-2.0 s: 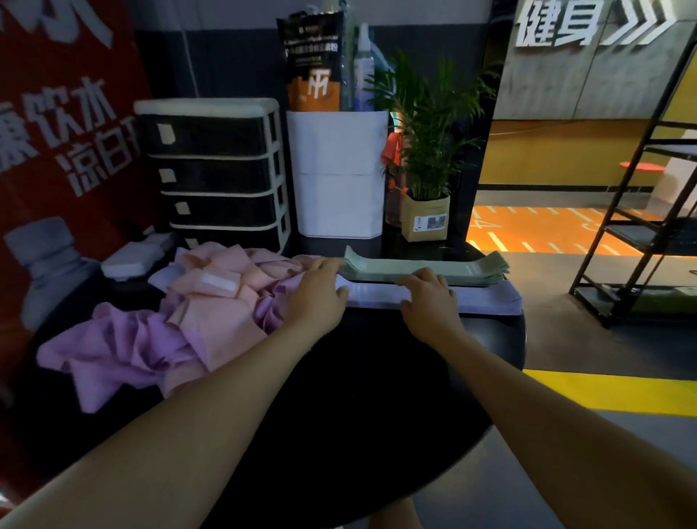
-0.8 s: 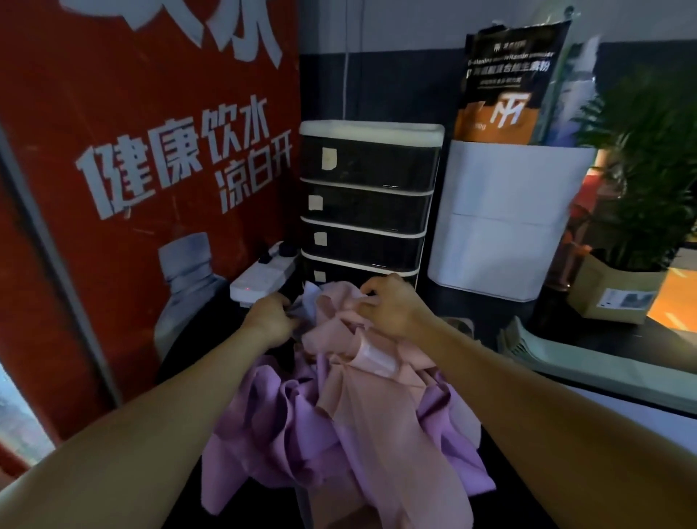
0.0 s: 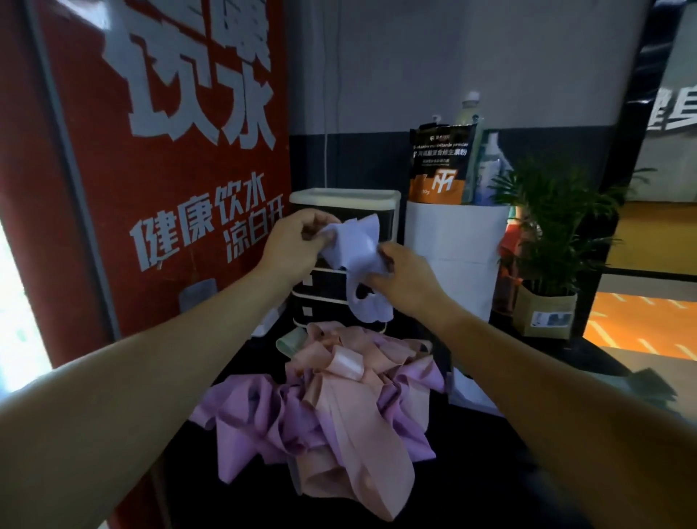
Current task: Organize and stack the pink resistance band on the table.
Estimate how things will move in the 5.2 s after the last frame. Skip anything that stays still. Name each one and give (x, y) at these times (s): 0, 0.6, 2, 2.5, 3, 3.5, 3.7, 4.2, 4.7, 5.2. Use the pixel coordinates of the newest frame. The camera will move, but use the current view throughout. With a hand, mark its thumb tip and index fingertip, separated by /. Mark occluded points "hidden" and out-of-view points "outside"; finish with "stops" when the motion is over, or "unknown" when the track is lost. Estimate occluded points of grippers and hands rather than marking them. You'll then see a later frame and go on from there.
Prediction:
lavender resistance band: (357, 253) (412, 294) (475, 357) (489, 359) (493, 362) (480, 363) (472, 372) (497, 404) (517, 426) (527, 443)
left hand: (330, 231)/(340, 224) (357, 255)/(362, 252) (397, 301)/(382, 287) (418, 321)/(433, 335) (423, 326)/(395, 341) (400, 336)/(401, 349) (396, 342)/(396, 354) (414, 384)/(402, 395) (442, 389)/(434, 391) (443, 423)/(447, 422)
right hand: (362, 274)/(369, 265) (454, 320)/(471, 307) (544, 352)/(551, 347) (579, 341)/(586, 353) (631, 334)/(612, 360) (615, 338)/(598, 339) (605, 368)/(612, 377) (633, 426)/(614, 393) (662, 465)/(659, 474) (679, 492)/(668, 456)

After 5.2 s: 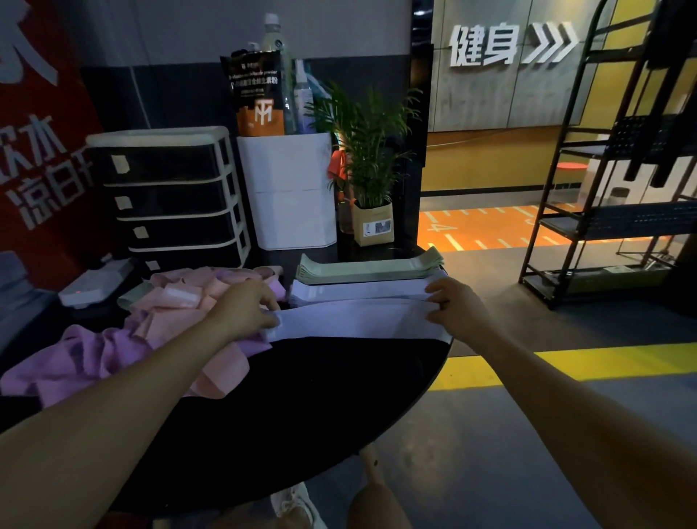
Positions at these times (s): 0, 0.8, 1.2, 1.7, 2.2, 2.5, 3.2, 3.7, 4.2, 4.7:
lavender resistance band: (354, 321) (361, 284) (371, 285) (368, 292) (359, 293) (355, 294) (371, 291) stops
green resistance band: (135, 294) (135, 294) (135, 294) (135, 294) (135, 294) (135, 294) (135, 294) (138, 292) (140, 276) (146, 202)
left hand: (274, 320)/(277, 318) (285, 277)/(276, 276) (302, 277)/(295, 274) (304, 281)/(293, 272) (304, 299)/(299, 282) (302, 301)/(298, 284) (219, 253)/(218, 240) (138, 289)/(118, 282) (123, 275)/(122, 270) (115, 183)/(114, 175)
right hand: (427, 315)/(424, 296) (448, 273)/(452, 268) (449, 268)/(450, 265) (442, 269)/(446, 262) (359, 296)/(356, 281) (361, 293)/(353, 284) (255, 264)/(253, 250) (196, 267)/(197, 258) (199, 261)/(198, 262) (162, 227)/(169, 206)

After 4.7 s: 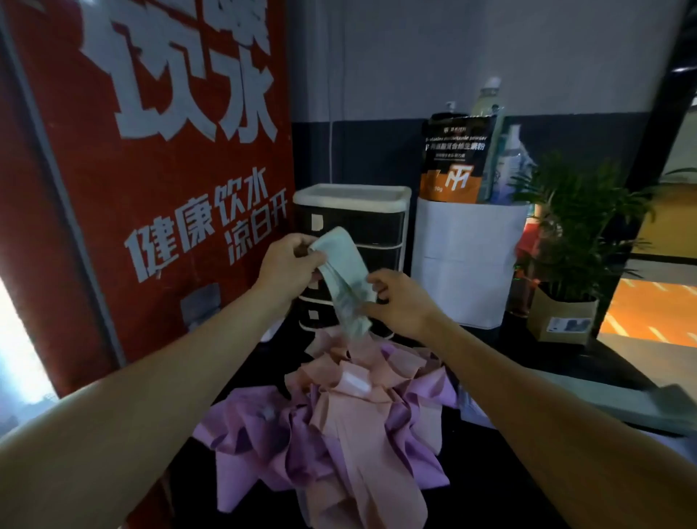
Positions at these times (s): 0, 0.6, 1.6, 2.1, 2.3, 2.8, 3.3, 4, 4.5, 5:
green resistance band: (346, 278) (402, 274) (502, 322) (588, 361) (589, 347) (597, 283) (577, 343) (571, 386) (567, 384) (556, 383)
left hand: (322, 254)/(324, 246) (382, 230)/(380, 232) (463, 331)/(437, 331) (547, 313)/(536, 273) (589, 279)/(587, 256) (540, 211)/(542, 197) (473, 314)/(471, 311) (479, 360)/(472, 347) (482, 381)/(480, 338) (479, 384)/(479, 348)
right hand: (355, 306)/(361, 279) (415, 309)/(421, 270) (599, 278)/(607, 277) (571, 270)/(570, 264) (573, 247)/(582, 238) (590, 353)/(587, 341) (671, 373)/(673, 361) (680, 395)/(671, 381) (559, 389)/(557, 356) (546, 402)/(541, 365)

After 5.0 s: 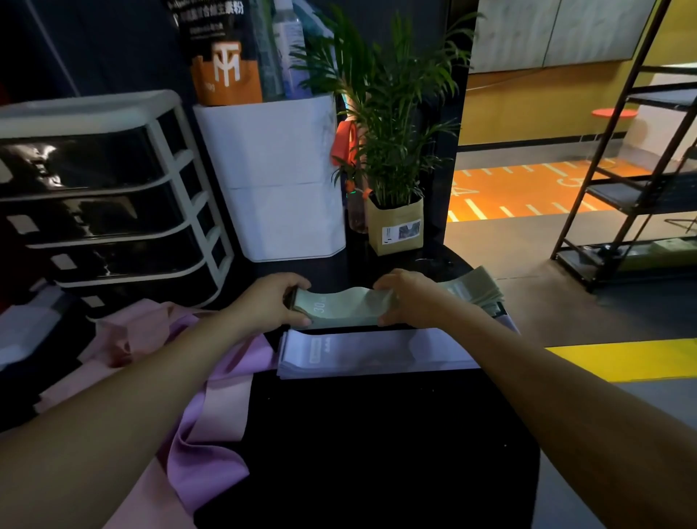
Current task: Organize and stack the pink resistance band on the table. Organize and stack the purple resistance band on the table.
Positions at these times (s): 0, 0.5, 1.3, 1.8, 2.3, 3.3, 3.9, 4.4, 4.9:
green resistance band: (372, 305) (372, 305) (410, 309) stops
lavender resistance band: hidden hidden hidden outside (28, 449) (37, 455) outside outside outside
pile of pink and purple resistance bands: (153, 376) (153, 376) (128, 437) (137, 429) (124, 387) (121, 416) (107, 411) stops
left hand: (309, 326)/(309, 283) (316, 317)/(309, 274) (49, 390)/(51, 361) outside outside (28, 402)/(3, 431) outside outside outside
right hand: (376, 323)/(373, 284) (372, 319)/(370, 279) (119, 395)/(130, 350) (51, 508)/(38, 447) (50, 296)/(47, 299) (102, 395)/(104, 358) outside/(36, 294) (73, 328)/(52, 319) (12, 365)/(15, 335)

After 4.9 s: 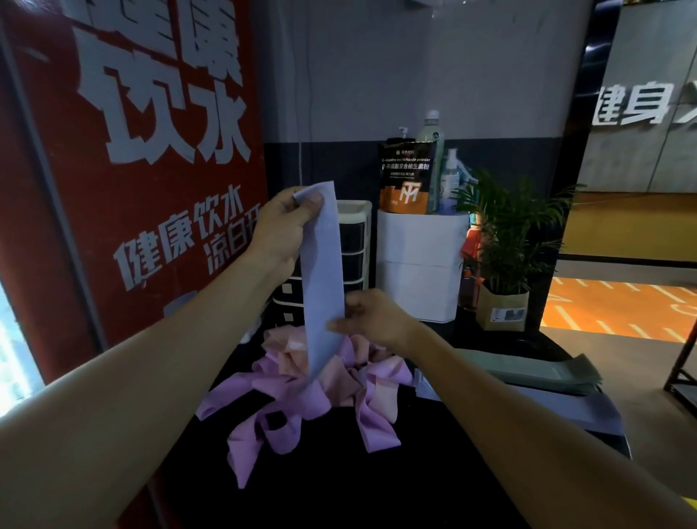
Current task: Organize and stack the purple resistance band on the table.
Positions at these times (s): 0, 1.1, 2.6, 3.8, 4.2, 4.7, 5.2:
lavender resistance band: (322, 281) (439, 342) (510, 360) (492, 399) (489, 398) (492, 397) (525, 403)
left hand: (318, 195)/(325, 195) (360, 319)/(363, 313) (443, 357)/(433, 361) (433, 380)/(429, 356) (428, 387)/(426, 365) (429, 386)/(427, 364) (406, 358)/(412, 345)
right hand: (333, 327)/(327, 315) (544, 365)/(537, 367) (638, 343)/(628, 342) (509, 394)/(510, 377) (507, 401)/(502, 395) (509, 400)/(505, 395) (465, 385)/(462, 367)

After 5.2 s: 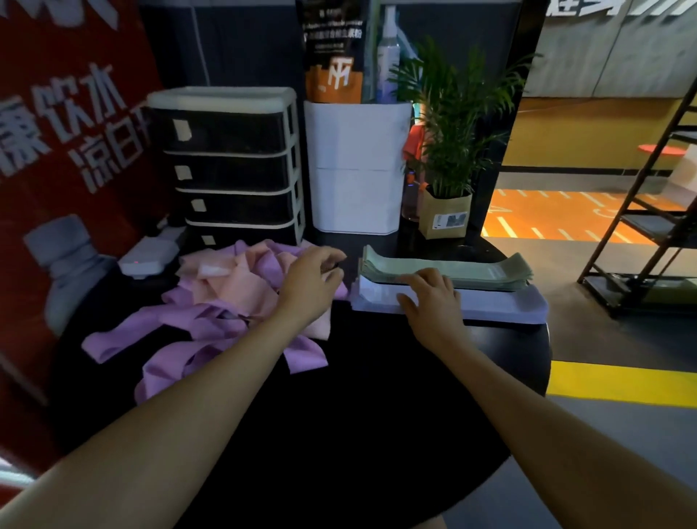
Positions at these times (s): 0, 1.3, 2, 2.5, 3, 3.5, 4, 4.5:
lavender resistance band: hidden (234, 306) (221, 264) (234, 242) (254, 196) (284, 196) (370, 186) (420, 239)
pile of pink and purple resistance bands: (223, 311) (243, 289) (248, 312) stops
left hand: (337, 271)/(344, 257) (240, 315)/(235, 306) (210, 208)/(211, 212) (214, 141)/(227, 137) (223, 93)/(243, 104) (293, 89)/(306, 123) (323, 231)/(317, 226) (333, 236)/(323, 246)
right hand: (400, 293)/(399, 276) (264, 235)/(264, 232) (255, 242)/(257, 234) (253, 159)/(251, 166) (262, 77)/(262, 87) (305, 63)/(299, 71) (461, 101)/(454, 108) (528, 213)/(523, 219)

